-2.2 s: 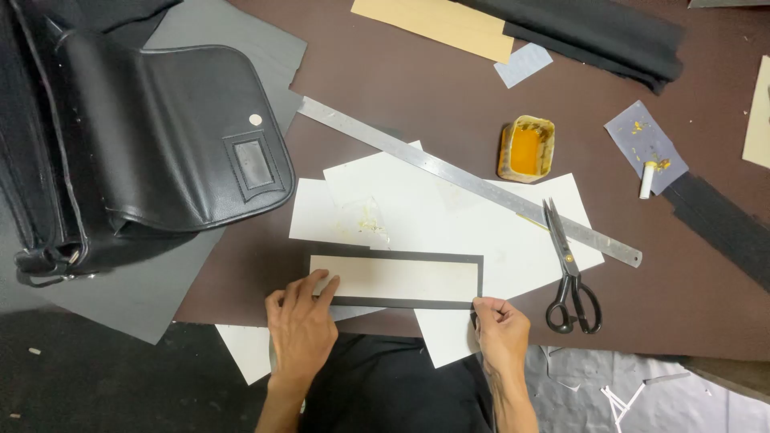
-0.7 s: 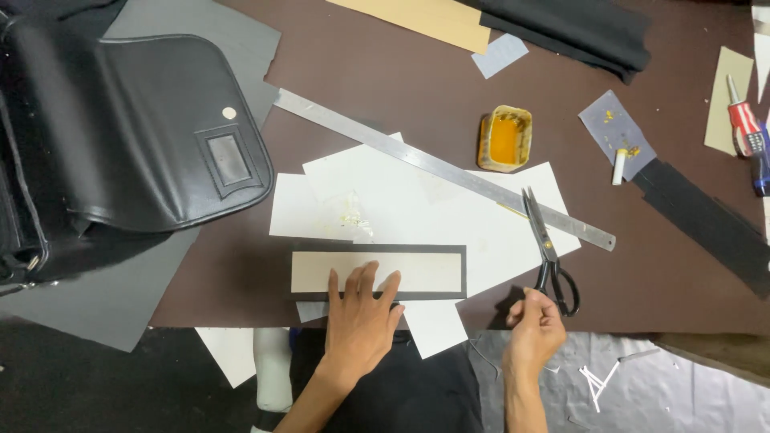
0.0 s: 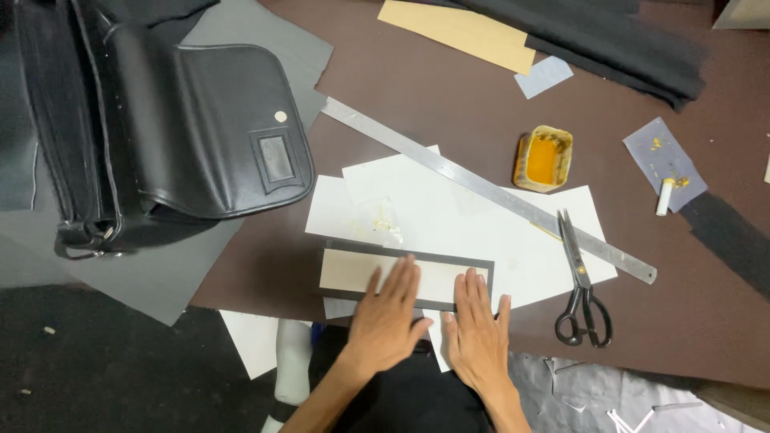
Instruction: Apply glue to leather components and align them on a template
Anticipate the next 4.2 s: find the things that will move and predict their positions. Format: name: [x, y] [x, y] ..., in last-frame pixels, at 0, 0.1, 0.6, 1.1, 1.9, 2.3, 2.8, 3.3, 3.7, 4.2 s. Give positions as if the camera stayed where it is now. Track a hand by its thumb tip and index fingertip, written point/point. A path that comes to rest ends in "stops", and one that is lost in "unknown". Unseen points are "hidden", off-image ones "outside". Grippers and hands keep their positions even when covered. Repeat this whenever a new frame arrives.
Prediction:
left hand: [437, 317]/[420, 265] [420, 315]/[400, 262] [366, 295]/[341, 248] [368, 297]/[339, 248] [474, 265]/[457, 208] [384, 249]/[353, 192] [368, 235]/[354, 192] [436, 252]/[418, 206] [372, 228]/[347, 190] [361, 220]/[348, 195]
right hand: [449, 314]/[461, 275] [448, 310]/[459, 274] [399, 267]/[419, 223] [366, 253]/[395, 204] [439, 259]/[465, 215] [434, 259]/[465, 218] [360, 243]/[389, 203] [436, 250]/[461, 216] [375, 245]/[396, 209] [490, 246]/[482, 228]

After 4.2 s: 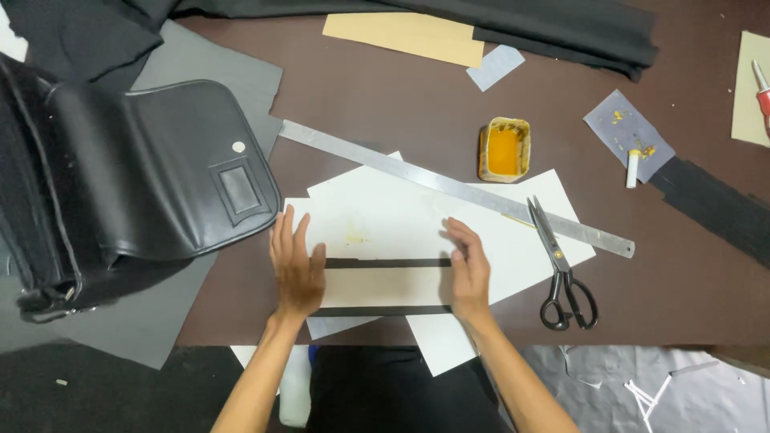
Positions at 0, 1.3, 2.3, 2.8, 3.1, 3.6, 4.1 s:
dark leather panel with white card backing: [379, 287] [369, 270] [209, 330] [257, 323] [248, 321] [269, 326] [277, 295]
blue-gray leather strip: [339, 325] [339, 325] [339, 325] [338, 328] [335, 330] [448, 268] [382, 331]
left hand: [323, 242]/[309, 217] [307, 294]/[309, 252] [200, 337]/[198, 326] [237, 326]/[252, 316] [237, 332]/[251, 319] [254, 327]/[273, 321] [374, 331]/[345, 266]
right hand: [456, 248]/[447, 231] [438, 310]/[452, 306] [492, 323]/[474, 315] [363, 329]/[349, 295] [349, 317]/[351, 311] [461, 242]/[449, 247] [374, 334]/[387, 320]

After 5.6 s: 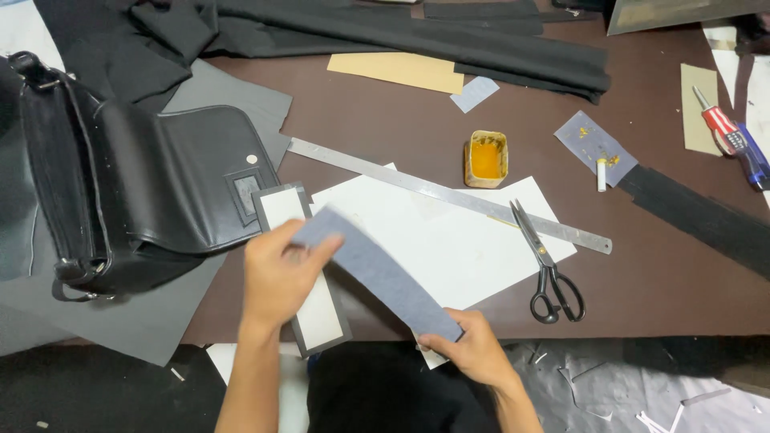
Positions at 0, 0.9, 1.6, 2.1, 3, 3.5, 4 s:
dark leather panel with white card backing: [308, 286] [308, 286] [308, 286] [308, 286] [308, 286] [261, 224] [241, 238]
blue-gray leather strip: [383, 274] [411, 266] [402, 272] [351, 298] [312, 260] stops
left hand: [336, 238]/[321, 251] [408, 272]/[386, 227] [355, 263]/[347, 248] [327, 261]/[320, 257] [294, 228]/[284, 208] [308, 249]/[251, 226] [297, 250]/[287, 235]
right hand: [420, 335]/[427, 343] [435, 324]/[432, 315] [421, 329]/[417, 318] [357, 346]/[352, 312] [335, 320]/[339, 300] [337, 326]/[344, 307] [340, 318]/[352, 299]

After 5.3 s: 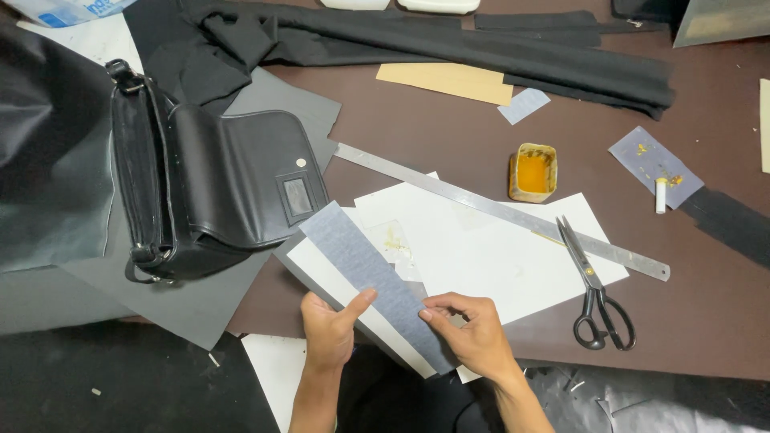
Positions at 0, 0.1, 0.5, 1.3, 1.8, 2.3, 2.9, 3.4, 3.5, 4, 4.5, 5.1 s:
dark leather panel with white card backing: [356, 301] [358, 307] [354, 302] [371, 306] [359, 307] [386, 330] [414, 326] [416, 322] [417, 323] [418, 324] [416, 322] [419, 317]
blue-gray leather strip: [379, 286] [382, 288] [383, 287] [424, 309] [408, 333] [398, 301] [420, 293] [419, 297] [420, 299] [422, 300] [418, 296] [414, 293]
left hand: [373, 290]/[366, 274] [374, 291]/[369, 283] [377, 294]/[366, 312] [384, 332]/[396, 334] [374, 311]/[370, 329] [365, 293]/[352, 297] [326, 288]/[314, 275] [325, 293]/[328, 283] [331, 287]/[329, 285] [332, 289]/[310, 281] [330, 286]/[307, 276] [327, 294]/[305, 276]
right hand: [421, 312]/[418, 308] [426, 309]/[421, 305] [425, 310]/[423, 309] [429, 353]/[423, 326] [428, 345]/[424, 292] [457, 339]/[451, 325] [512, 306]/[523, 294] [512, 308]/[514, 305] [513, 307]/[515, 304] [518, 304]/[519, 294] [514, 304]/[513, 297] [512, 294]/[524, 275]

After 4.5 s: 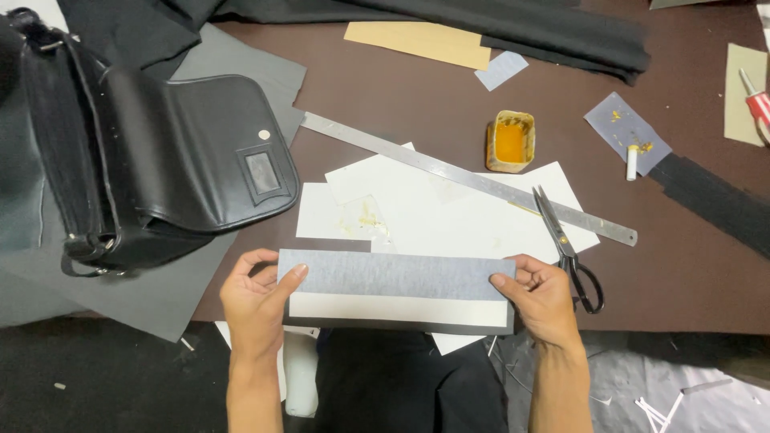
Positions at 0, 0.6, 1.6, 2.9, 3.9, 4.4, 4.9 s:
dark leather panel with white card backing: [397, 307] [396, 302] [418, 301] [414, 313] [411, 324] [400, 267] [378, 250]
blue-gray leather strip: [397, 274] [392, 272] [406, 275] [402, 290] [400, 296] [405, 242] [395, 246]
left hand: [302, 269]/[276, 259] [300, 277]/[274, 259] [349, 350]/[394, 295] [340, 364]/[392, 312] [328, 339]/[357, 269] [317, 222]/[275, 193] [390, 278]/[369, 256]
right hand: [494, 277]/[492, 270] [491, 268]/[504, 248] [461, 257]/[455, 252] [479, 250]/[476, 242] [491, 268]/[498, 274] [487, 282]/[487, 280] [414, 318]/[411, 313]

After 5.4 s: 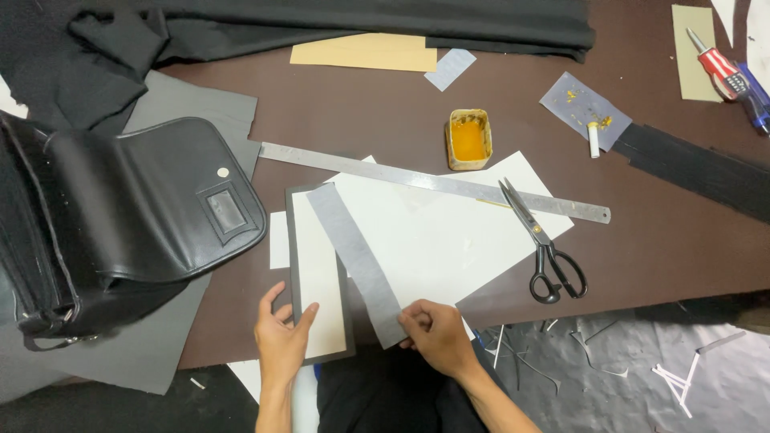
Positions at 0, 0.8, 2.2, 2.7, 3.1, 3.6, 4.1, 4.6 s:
dark leather panel with white card backing: [319, 274] [290, 274] stops
blue-gray leather strip: [360, 261] [385, 257] [385, 257] [386, 260] [388, 268] stops
small white glue applicator stick: [593, 140] [593, 140] [605, 129] [654, 138] [530, 121] [476, 135] [494, 131] [505, 145]
left hand: [315, 305]/[280, 283] [350, 297]/[347, 286] [403, 294]/[382, 253] [403, 297]/[383, 260] [397, 300]/[382, 270] [392, 281]/[378, 249] stops
right hand: [398, 315]/[401, 327] [506, 226]/[511, 197] [613, 135]/[604, 138] [657, 142]/[642, 142] [543, 128]/[548, 113] [485, 132]/[474, 124] [504, 123]/[501, 116] [515, 134]/[513, 130]

